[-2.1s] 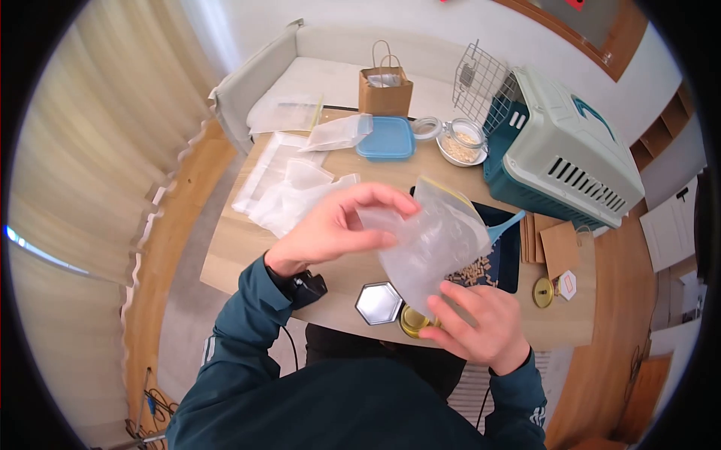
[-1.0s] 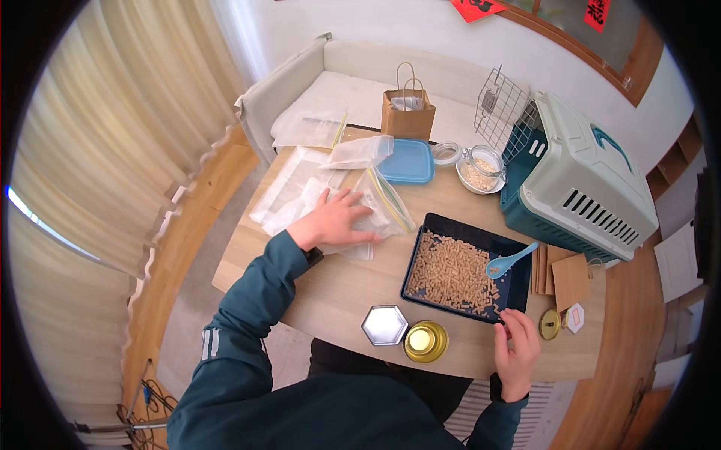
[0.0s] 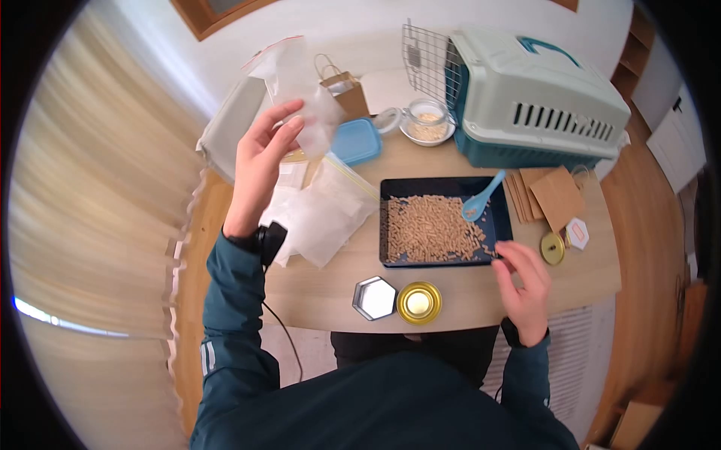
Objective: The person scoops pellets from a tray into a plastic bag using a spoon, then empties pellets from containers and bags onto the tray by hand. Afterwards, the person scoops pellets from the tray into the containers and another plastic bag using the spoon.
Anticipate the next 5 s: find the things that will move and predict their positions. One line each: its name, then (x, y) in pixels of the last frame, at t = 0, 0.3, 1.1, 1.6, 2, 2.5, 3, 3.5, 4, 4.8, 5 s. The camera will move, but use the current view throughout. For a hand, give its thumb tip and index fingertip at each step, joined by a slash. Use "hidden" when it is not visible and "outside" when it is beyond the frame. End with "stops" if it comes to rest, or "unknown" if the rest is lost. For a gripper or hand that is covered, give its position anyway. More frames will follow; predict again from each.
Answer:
small frosted plastic bag: (297, 96) (455, 203) (438, 219) (422, 198) (409, 169) (407, 173) (263, 124) (287, 186) stops
left hand: (296, 121)/(303, 107) (409, 193)/(440, 195) (419, 219)/(419, 203) (397, 184)/(399, 183) (362, 165)/(367, 162) (316, 156)/(322, 153) (231, 159)/(241, 149) (266, 207)/(267, 195) (188, 343)/(207, 237) (183, 357)/(152, 263) (177, 345)/(151, 249)
right hand: (498, 265)/(503, 249) (467, 261)/(508, 224) (462, 235)/(468, 196) (446, 249)/(449, 205) (456, 241)/(463, 203) (461, 245)/(466, 212) (465, 254)/(470, 226) (489, 239)/(493, 210) (586, 444)/(584, 297) unknown

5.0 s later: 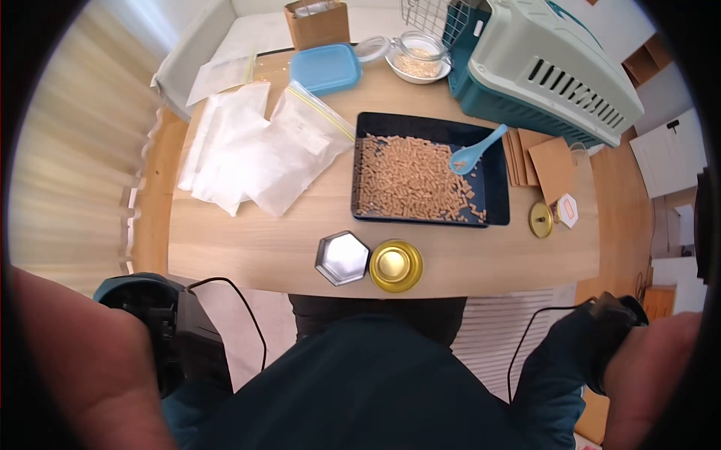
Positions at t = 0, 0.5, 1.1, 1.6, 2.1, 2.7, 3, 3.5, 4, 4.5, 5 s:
hexagonal silver tin: (341, 258) (341, 258) (341, 258) (341, 258) (341, 258) (350, 254) (370, 249) stops
round gold tin: (395, 265) (395, 265) (395, 265) (395, 265) (395, 265) (401, 260) (426, 253) stops

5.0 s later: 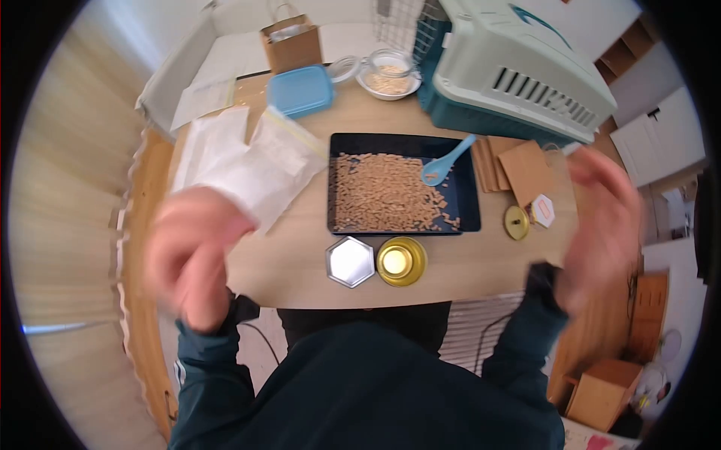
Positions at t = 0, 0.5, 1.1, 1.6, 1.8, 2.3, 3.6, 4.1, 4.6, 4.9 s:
blue plastic spoon: (447, 161) (448, 164) (453, 158) (438, 183) (442, 186) (432, 176) (408, 194) (411, 192) (416, 187) (421, 187)
left hand: (197, 267)/(221, 251) (334, 160)/(323, 182) (334, 166)/(327, 186) (337, 175)/(322, 186) (337, 174)/(326, 184) (334, 176)/(326, 187) (332, 178)/(323, 189) (336, 173)/(329, 184) stops
right hand: (582, 186)/(584, 150) (469, 136)/(475, 128) (462, 153)/(466, 144) (445, 179)/(450, 169) (443, 182)/(446, 174) (438, 182)/(439, 172) (421, 188)/(416, 176) (422, 200)/(420, 186) (426, 195)/(422, 182) (431, 193)/(426, 181)

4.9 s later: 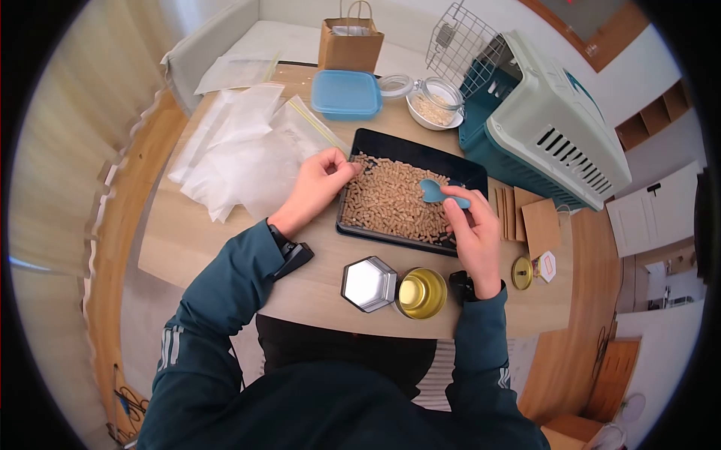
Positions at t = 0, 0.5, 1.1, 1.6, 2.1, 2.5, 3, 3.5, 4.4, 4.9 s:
blue plastic spoon: (442, 195) (439, 194) (429, 196) (431, 196) (443, 195) (453, 206) (423, 237) (437, 203) (408, 247) (429, 202)
right hand: (448, 204)/(446, 192) (448, 203)/(445, 192) (442, 206)/(435, 192) (441, 206)/(437, 194) (475, 196)/(463, 184) (506, 203)/(482, 191) (465, 267)/(447, 248) (453, 203)/(448, 194) (458, 269)/(441, 256) (443, 213)/(441, 200)

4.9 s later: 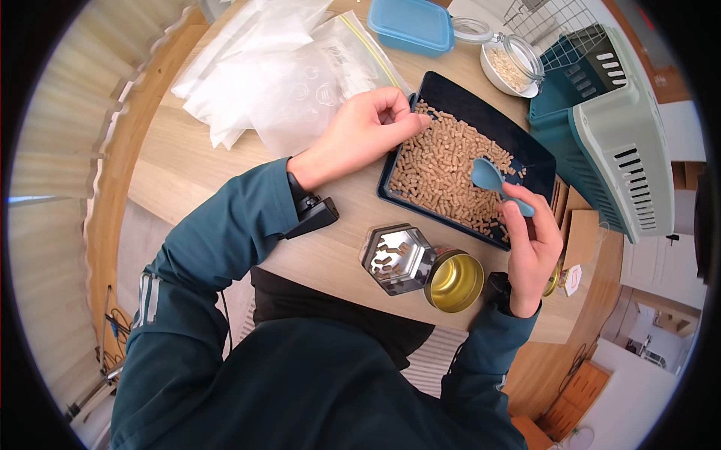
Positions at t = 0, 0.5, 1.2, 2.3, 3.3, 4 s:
blue plastic spoon: (498, 186) (502, 200) (482, 243) (483, 260) (501, 197) (495, 229)
right hand: (511, 205)/(512, 188) (540, 207)/(529, 191) (534, 290)/(519, 259) (493, 280)/(490, 263) (530, 208)/(522, 193) (550, 270)/(532, 237)

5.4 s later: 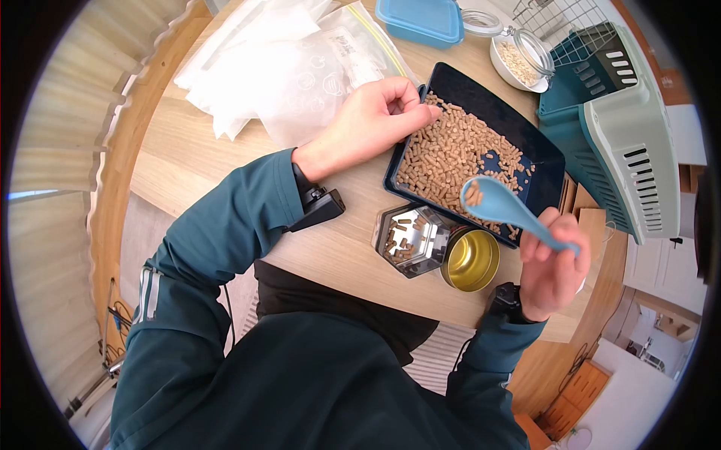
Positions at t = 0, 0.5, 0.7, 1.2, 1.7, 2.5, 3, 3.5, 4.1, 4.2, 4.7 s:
blue plastic spoon: (515, 210) (504, 181) (503, 189) (510, 192) (499, 229) (504, 192) (515, 192) (525, 175) (508, 191) (509, 191) (501, 220)
right hand: (574, 249)/(552, 222) (514, 205)/(517, 186) (518, 212)/(518, 191) (555, 211)/(542, 190) (554, 283)/(541, 246) (528, 211)/(523, 190) (561, 217)/(549, 193) (533, 206)/(535, 185) (541, 206)/(532, 189) (548, 207)/(537, 188) (559, 264)/(543, 232)

